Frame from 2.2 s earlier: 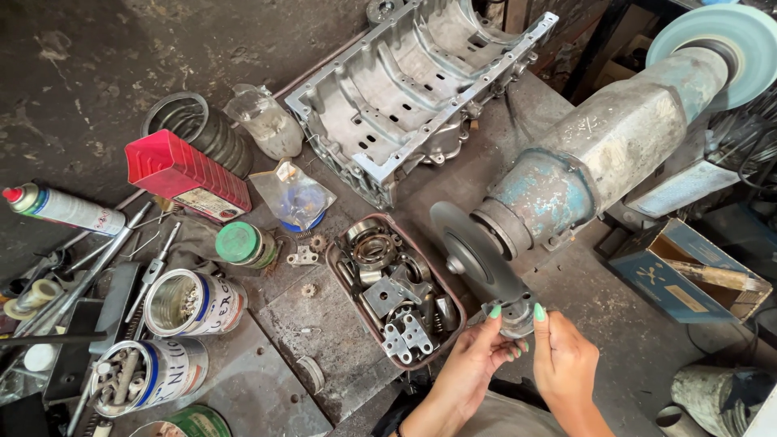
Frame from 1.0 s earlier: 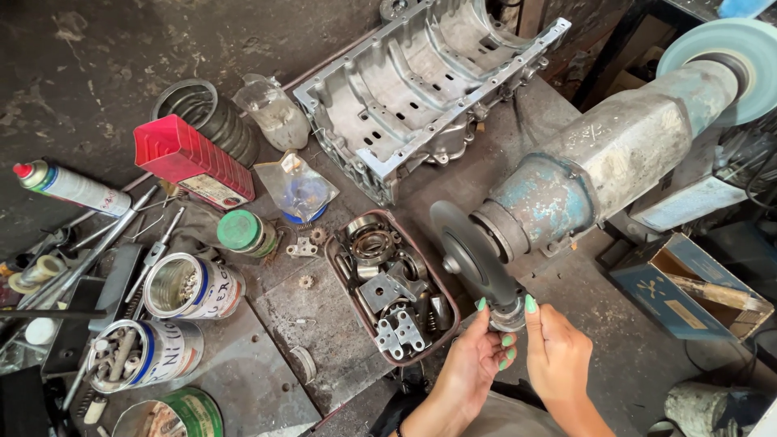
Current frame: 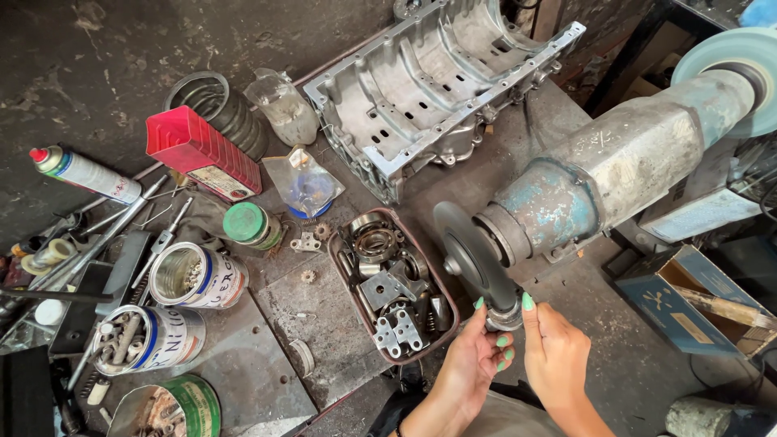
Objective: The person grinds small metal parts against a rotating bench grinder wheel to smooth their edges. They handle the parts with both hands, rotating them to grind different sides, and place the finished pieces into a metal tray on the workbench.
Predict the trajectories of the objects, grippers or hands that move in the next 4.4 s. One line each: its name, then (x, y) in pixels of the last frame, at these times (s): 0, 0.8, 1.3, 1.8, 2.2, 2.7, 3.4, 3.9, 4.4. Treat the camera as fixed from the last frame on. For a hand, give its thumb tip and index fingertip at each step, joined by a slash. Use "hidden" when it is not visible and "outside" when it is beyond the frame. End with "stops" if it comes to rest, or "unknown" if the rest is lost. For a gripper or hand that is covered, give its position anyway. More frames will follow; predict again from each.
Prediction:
small metal bracket with holes: (504, 310) (511, 318) (519, 328) (545, 343) (537, 353) (499, 371) (289, 280) (365, 255) (363, 286)
left hand: (485, 304)/(511, 313) (491, 314)/(514, 323) (504, 334)/(520, 341) (546, 380)/(536, 356) (523, 388)/(522, 343) (472, 405)/(486, 358) (301, 311)/(300, 282) (358, 289)/(360, 286) (313, 244)/(303, 221)
right hand: (531, 308)/(539, 336) (540, 320)/(544, 346) (551, 334)/(552, 359) (586, 349)/(566, 353) (583, 345)/(559, 344) (486, 379)/(489, 380) (523, 368)/(505, 353) (492, 370)/(484, 363) (439, 373)/(426, 375)

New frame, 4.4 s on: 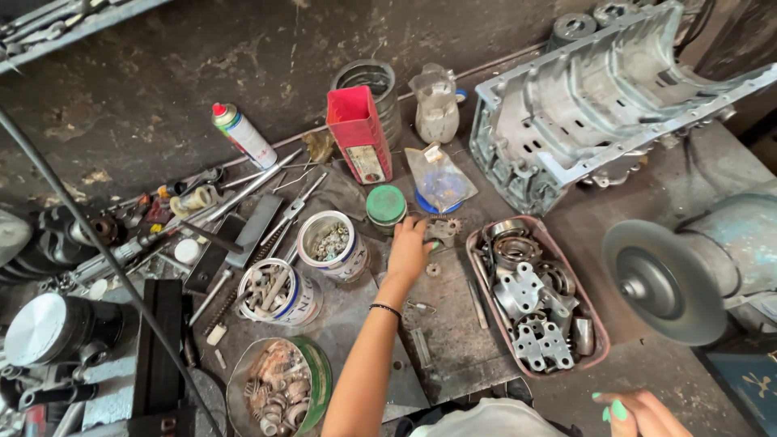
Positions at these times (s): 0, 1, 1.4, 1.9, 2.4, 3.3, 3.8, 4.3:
small metal bracket with holes: (438, 235) (646, 378) (683, 376) (673, 368) (672, 362) (659, 361) (652, 362) (661, 367)
left hand: (432, 244)/(426, 220) (649, 390)/(638, 364) (690, 393)/(670, 366) (678, 385)/(662, 380) (679, 379)/(664, 384) (666, 376)/(659, 398) (657, 378)/(651, 392) (667, 386)/(653, 387)
right hand: (619, 403)/(591, 401) (669, 397)/(663, 380) (703, 391)/(681, 374) (695, 381)/(682, 376) (694, 378)/(679, 368) (677, 376)/(666, 368) (671, 381)/(661, 378) (681, 385)/(670, 376)

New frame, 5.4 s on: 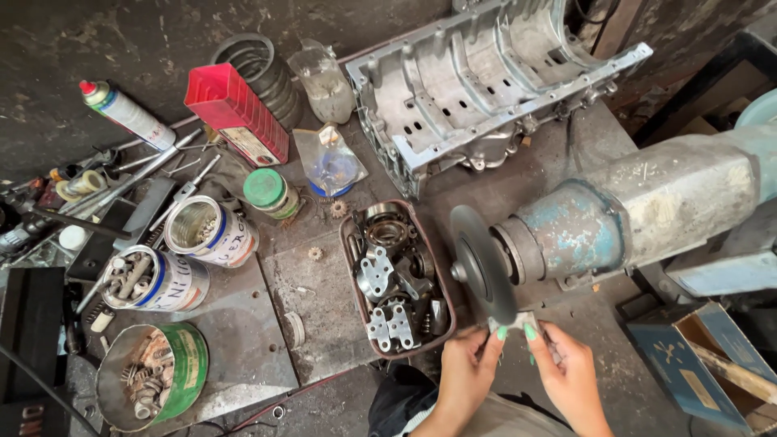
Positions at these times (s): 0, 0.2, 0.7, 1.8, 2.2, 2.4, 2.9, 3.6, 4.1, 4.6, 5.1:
small metal bracket with holes: (512, 320) (517, 325) (520, 328) (511, 371) (509, 361) (507, 368) (503, 366) (514, 329) stops
left hand: (503, 333)/(494, 361) (506, 339)/(508, 337) (508, 344)/(504, 366) (515, 396)/(507, 364) (514, 380)/(496, 347) (509, 381)/(496, 347) (520, 387)/(501, 355) (495, 340)/(500, 360) (499, 336)/(502, 357) (494, 339)/(496, 357) (495, 339)/(495, 357)
right hand: (533, 336)/(525, 336) (537, 340)/(529, 332) (541, 343)/(536, 335) (534, 385)/(522, 362) (525, 376)/(519, 344) (530, 377)/(522, 349) (527, 373)/(519, 380) (531, 340)/(530, 333) stops

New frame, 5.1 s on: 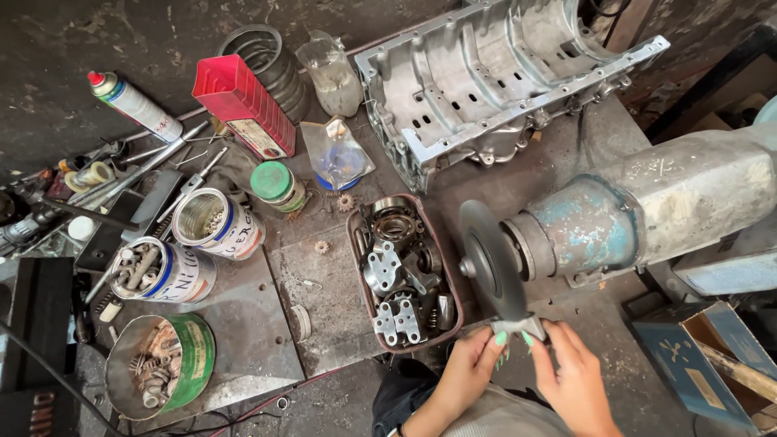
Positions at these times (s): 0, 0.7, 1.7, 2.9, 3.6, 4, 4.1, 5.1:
small metal bracket with holes: (517, 325) (518, 367) (517, 330) (508, 334) (516, 352) (528, 341) (531, 339) (529, 326)
left hand: (503, 337)/(502, 356) (521, 383)/(514, 346) (525, 342)/(527, 342) (514, 350)/(517, 339) (521, 374)/(513, 348) (512, 354)/(511, 348) (513, 353)/(512, 345) (513, 334)/(518, 344)
right hand: (536, 343)/(537, 328) (544, 376)/(531, 353) (535, 352)/(521, 375) (525, 361)/(522, 376) (534, 372)/(533, 348) (547, 352)/(548, 345) (548, 351)/(549, 345) (543, 326)/(539, 332)

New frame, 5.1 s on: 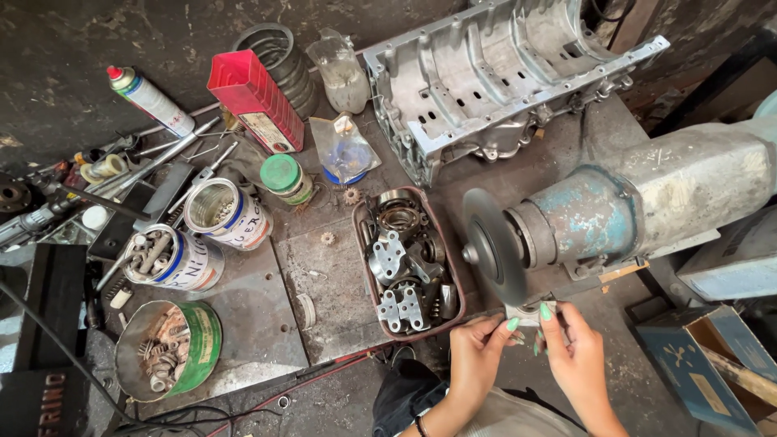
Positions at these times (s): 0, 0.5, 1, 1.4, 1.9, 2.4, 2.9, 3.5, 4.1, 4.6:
small metal bracket with holes: (529, 314) (530, 315) (522, 314) (520, 312) (519, 308) (515, 310) (509, 318) (516, 342) (498, 322) (496, 322)
left hand: (514, 321)/(519, 332) (516, 326)/(520, 332) (507, 328)/(498, 337) (510, 322)/(497, 347) (513, 322)/(509, 344) (508, 323)/(506, 343) (500, 330)/(500, 350) (516, 359)/(505, 333) (490, 334)/(473, 311) (489, 327)/(471, 309)
right hand: (544, 314)/(540, 321) (547, 319)/(544, 321) (540, 323)/(536, 313) (542, 319)/(545, 320) (545, 308)/(542, 312) (539, 309)/(539, 317) (533, 321)/(535, 331) (543, 358)/(553, 345) (519, 334)/(521, 339) (516, 330)/(516, 335)

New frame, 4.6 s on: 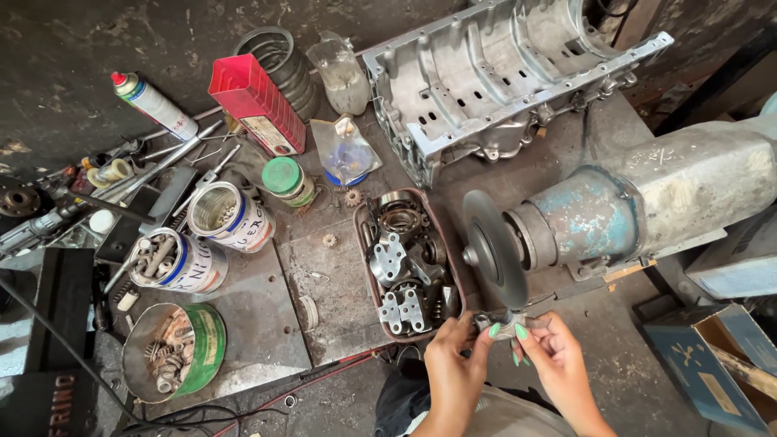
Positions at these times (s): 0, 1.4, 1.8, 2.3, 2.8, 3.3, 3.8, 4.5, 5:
small metal bracket with holes: (500, 324) (513, 339) (524, 335) (521, 325) (514, 324) (518, 323) (509, 327) (507, 328) (514, 330)
left hand: (493, 330)/(475, 312) (498, 347)/(505, 340) (523, 358)/(515, 321) (508, 341)/(508, 321) (504, 337)/(506, 321) (506, 337)/(506, 321) (502, 341)/(509, 326) (500, 344)/(515, 341) (516, 347)/(519, 339)
right hand: (521, 333)/(521, 337) (515, 358)/(518, 314) (533, 353)/(526, 333) (523, 340)/(514, 334) (517, 336)/(508, 338) (520, 336)/(512, 344) (513, 339)/(508, 338) (503, 346)/(516, 346) (512, 367)/(521, 345)

